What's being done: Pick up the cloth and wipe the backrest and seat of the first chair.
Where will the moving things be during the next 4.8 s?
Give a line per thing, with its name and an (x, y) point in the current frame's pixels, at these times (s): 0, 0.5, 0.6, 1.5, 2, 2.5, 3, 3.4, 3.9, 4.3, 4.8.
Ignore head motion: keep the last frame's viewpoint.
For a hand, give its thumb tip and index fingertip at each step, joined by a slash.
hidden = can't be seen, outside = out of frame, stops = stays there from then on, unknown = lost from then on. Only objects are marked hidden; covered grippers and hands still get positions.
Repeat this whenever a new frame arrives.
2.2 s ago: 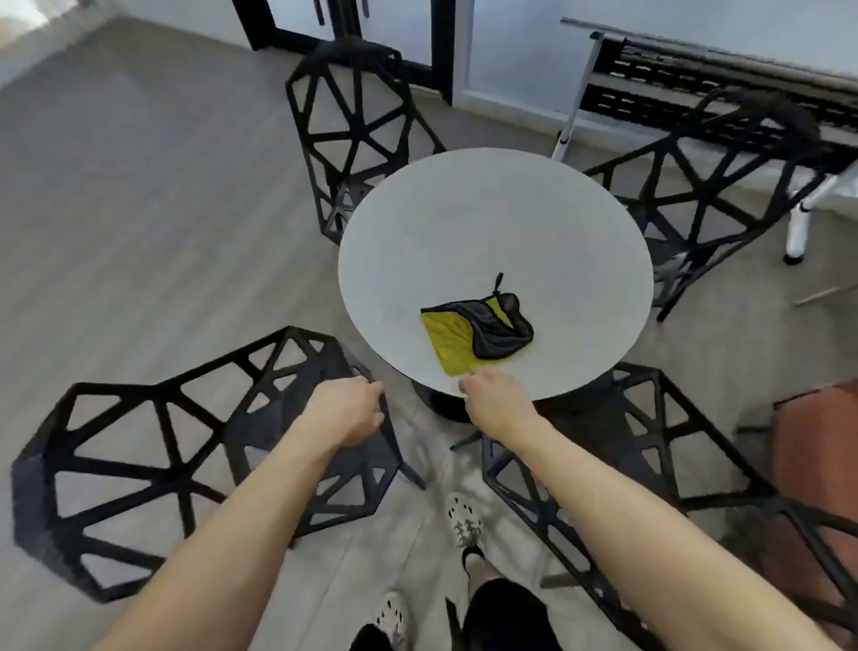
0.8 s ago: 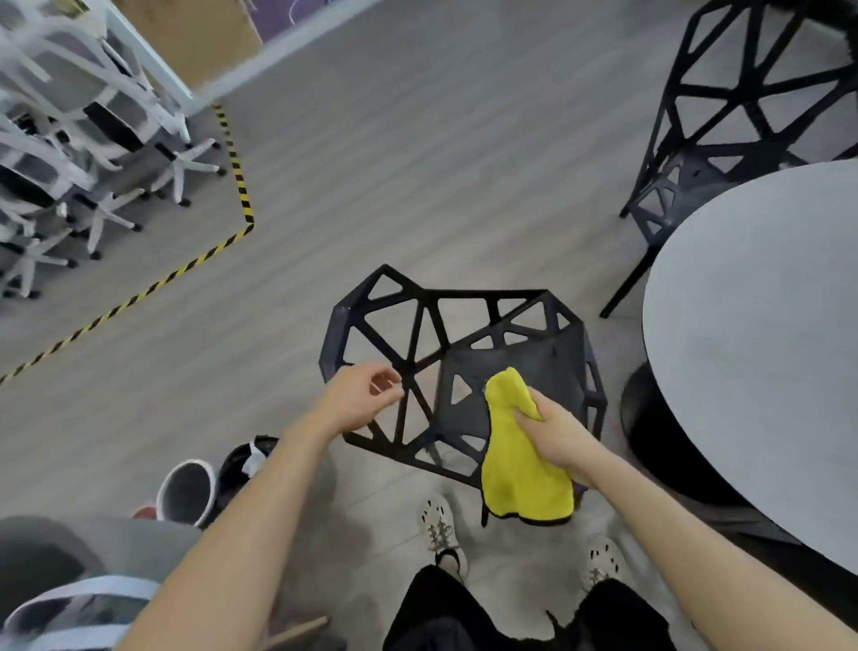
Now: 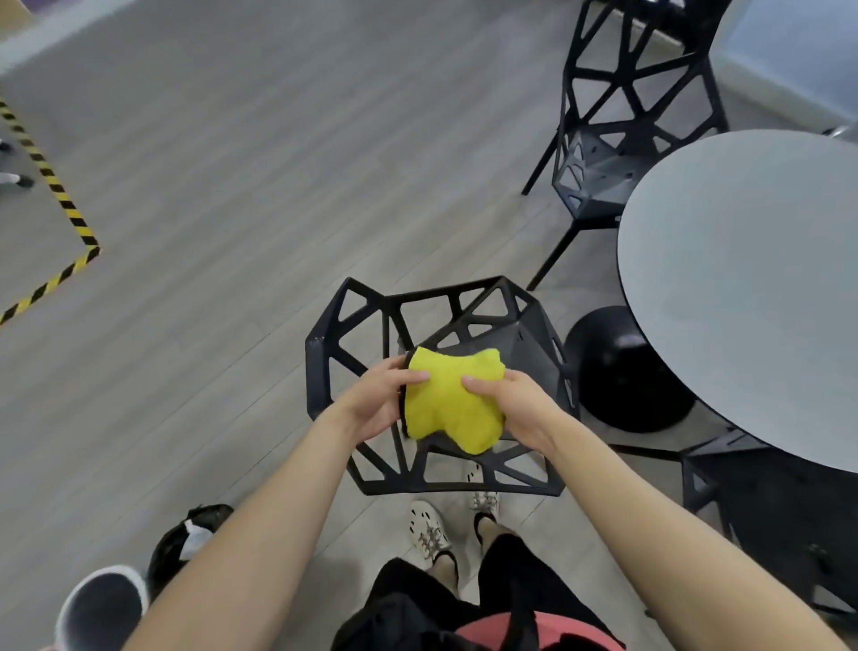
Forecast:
yellow cloth with black trim: (454, 397) (384, 388) (392, 390) (386, 302) (374, 317) (365, 320) (388, 363) (392, 380) (391, 399) (347, 375) (380, 370)
left hand: (432, 379)/(430, 365) (367, 361)/(366, 343) (332, 324)/(333, 319) (338, 281)/(352, 288) (337, 282)/(351, 289) (334, 282)/(349, 289) (336, 283)/(352, 291) (335, 284)/(350, 292) (337, 283)/(353, 291) (338, 285)/(352, 293) (311, 285)/(324, 293)
right hand: (460, 382)/(474, 373) (408, 394)/(409, 369) (413, 391)/(414, 371) (377, 307)/(386, 294) (371, 318)/(379, 303) (358, 330)/(363, 310) (396, 375)/(387, 354) (395, 391)/(392, 370) (389, 404)/(390, 387) (354, 381)/(352, 358) (378, 361)/(384, 350)

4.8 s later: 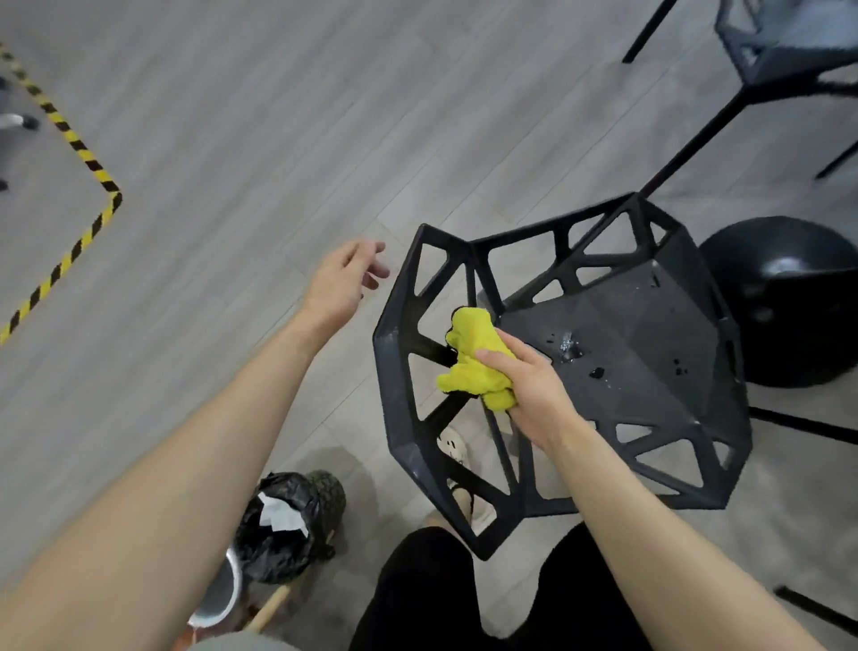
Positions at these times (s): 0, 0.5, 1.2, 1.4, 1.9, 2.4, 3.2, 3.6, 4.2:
yellow cloth with black trim: (476, 357) (425, 248) (413, 280) (412, 428) (436, 514) (469, 528) (434, 323) (433, 367) (459, 414)
left hand: (367, 240)/(387, 250) (325, 361)/(367, 356) (326, 375)/(371, 351) (312, 378)/(367, 362) (314, 373)/(365, 357) (343, 377)/(386, 376) (360, 385)/(379, 403) (357, 387)/(377, 396) (353, 393)/(369, 408)
right hand: (477, 350)/(480, 328) (428, 286)/(415, 239) (428, 300)/(401, 262) (441, 455)/(401, 430) (474, 549)/(424, 532) (503, 539)/(461, 520) (440, 345)/(429, 302) (454, 395)/(426, 364) (468, 438)/(447, 406)

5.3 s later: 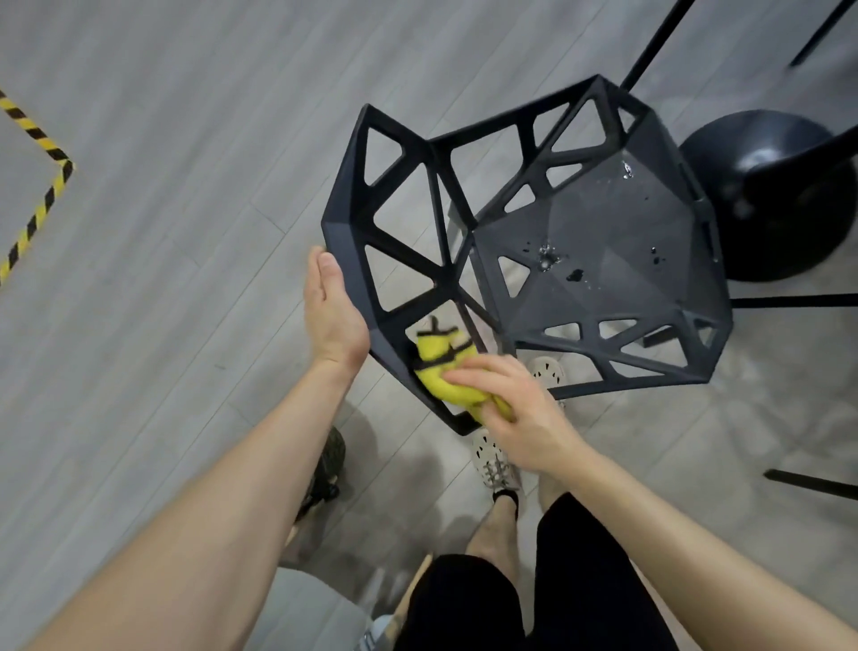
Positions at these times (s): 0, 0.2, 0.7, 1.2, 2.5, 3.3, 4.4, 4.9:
yellow cloth with black trim: (452, 368) (398, 316) (460, 370) (434, 417) (503, 312) (483, 245) (456, 261) (470, 194)
black geometric lattice chair: (513, 271) (512, 269) (513, 267) (510, 269) (520, 256) (520, 245) stops
left hand: (324, 259)/(325, 251) (320, 258)/(313, 244) (324, 256)/(333, 243) (326, 257)/(343, 247) (329, 259)/(323, 223) (323, 191)/(327, 179) (377, 119)/(397, 137) (390, 108)/(404, 132)
right hand: (493, 400)/(449, 376) (435, 368)/(387, 335) (490, 382)/(452, 349) (487, 460)/(431, 464) (516, 303)/(505, 293) (500, 254)/(489, 225) (460, 285)/(453, 258) (473, 213)/(477, 185)

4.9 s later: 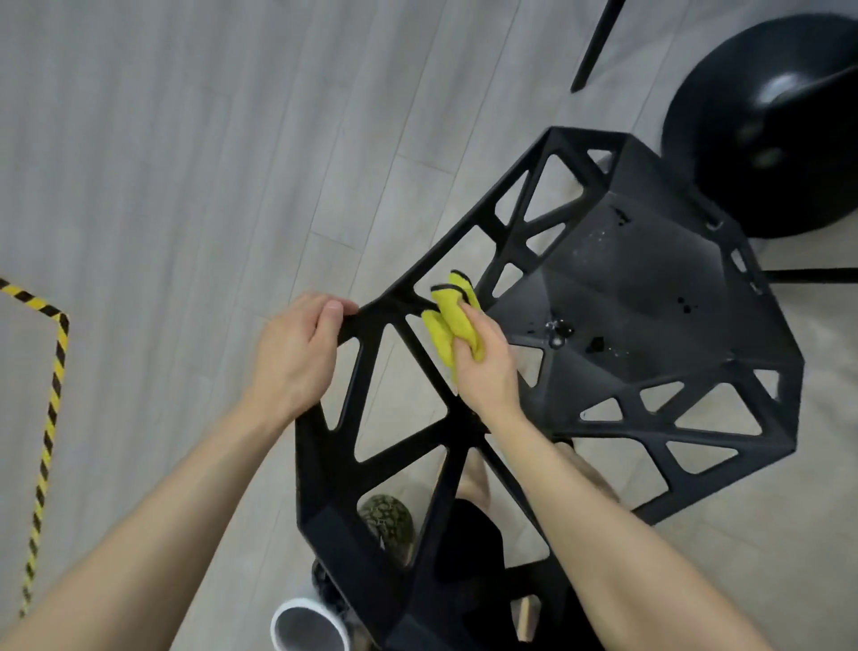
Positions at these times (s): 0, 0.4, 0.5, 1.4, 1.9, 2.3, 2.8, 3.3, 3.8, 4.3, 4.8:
yellow cloth with black trim: (453, 317) (417, 306) (417, 304) (511, 184) (428, 272) (433, 270) (531, 214) (556, 172) (559, 165) (617, 170) (648, 134)
black geometric lattice chair: (530, 376) (523, 373) (523, 374) (521, 366) (520, 364) (517, 364) (528, 371) (530, 361) stops
left hand: (331, 301)/(356, 305) (337, 297)/(360, 291) (338, 296)/(362, 292) (382, 282)/(418, 283) (369, 304)/(414, 275) (373, 307)/(413, 276) (469, 204)/(483, 219) (474, 200)/(479, 215) (473, 200)/(484, 205) (472, 199)/(486, 197) (471, 199)/(487, 195)
right hand: (463, 339)/(458, 303) (435, 338)/(411, 304) (443, 338)/(418, 306) (503, 222)/(512, 178) (426, 305)/(417, 256) (434, 306)/(421, 253) (525, 258)/(511, 213) (574, 198)/(577, 157) (576, 196)/(565, 146) (611, 201)/(622, 158) (613, 171)/(636, 128)

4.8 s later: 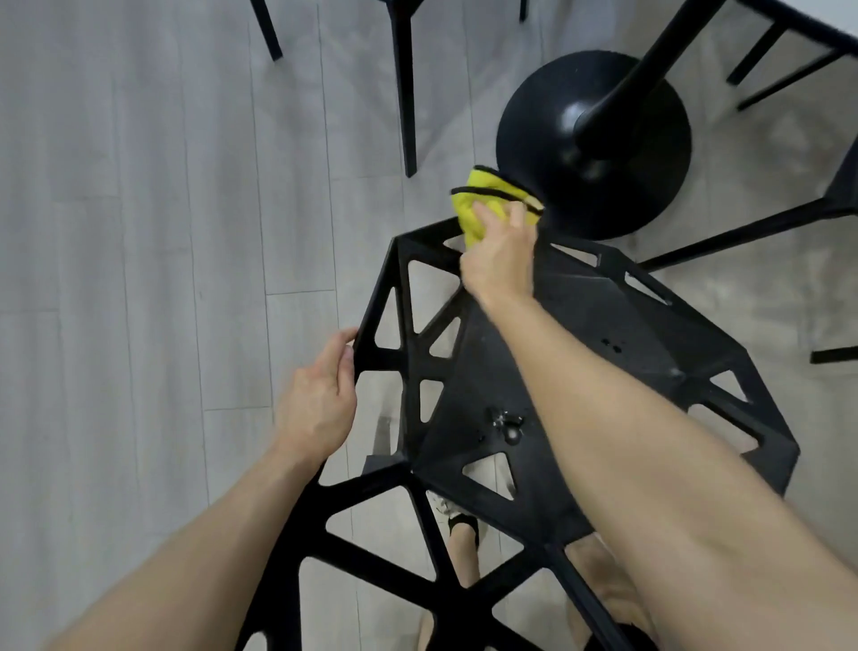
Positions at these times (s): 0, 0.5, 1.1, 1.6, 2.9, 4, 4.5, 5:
yellow cloth with black trim: (491, 205) (421, 234) (449, 327) (428, 407) (441, 318) (427, 292) (369, 319) (411, 397)
left hand: (346, 344)/(362, 328) (347, 347)/(364, 330) (345, 345)/(362, 330) (344, 344)/(363, 330) (346, 345)/(364, 332) (343, 345)/(366, 331) (337, 345)/(341, 376) (341, 339)/(342, 370)
right hand: (477, 250)/(477, 203) (460, 273)/(425, 229) (451, 380)/(440, 328) (452, 434)/(433, 389) (452, 363)/(440, 321) (435, 302)/(443, 279) (394, 339)/(388, 314) (417, 420)/(411, 403)

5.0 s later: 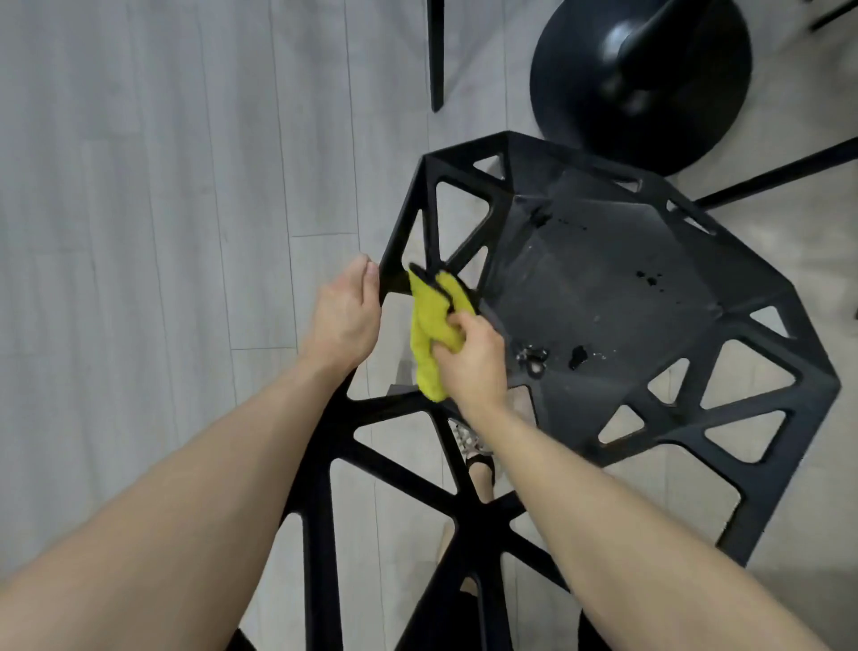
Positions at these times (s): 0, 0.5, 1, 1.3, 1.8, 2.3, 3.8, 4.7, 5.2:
yellow cloth with black trim: (436, 326) (416, 341) (438, 369) (436, 384) (402, 409) (396, 408) (734, 364) (647, 552) (631, 476)
black geometric lattice chair: (513, 405) (511, 410) (510, 407) (511, 408) (514, 415) (513, 414) (520, 472) (418, 542) (418, 542)
left hand: (368, 259)/(369, 291) (370, 258)/(370, 289) (369, 260)/(369, 289) (370, 260)/(370, 288) (369, 258)/(372, 283) (368, 256)/(370, 282) (761, 463)/(704, 462) (611, 606)/(563, 556) (556, 508)/(569, 495)
right hand: (441, 349)/(435, 333) (435, 362)/(421, 340) (456, 389)/(455, 372) (459, 399)/(445, 385) (410, 425)/(413, 403) (383, 408)/(411, 403) (786, 359)/(747, 331) (652, 535)/(640, 534) (681, 436)/(634, 436)

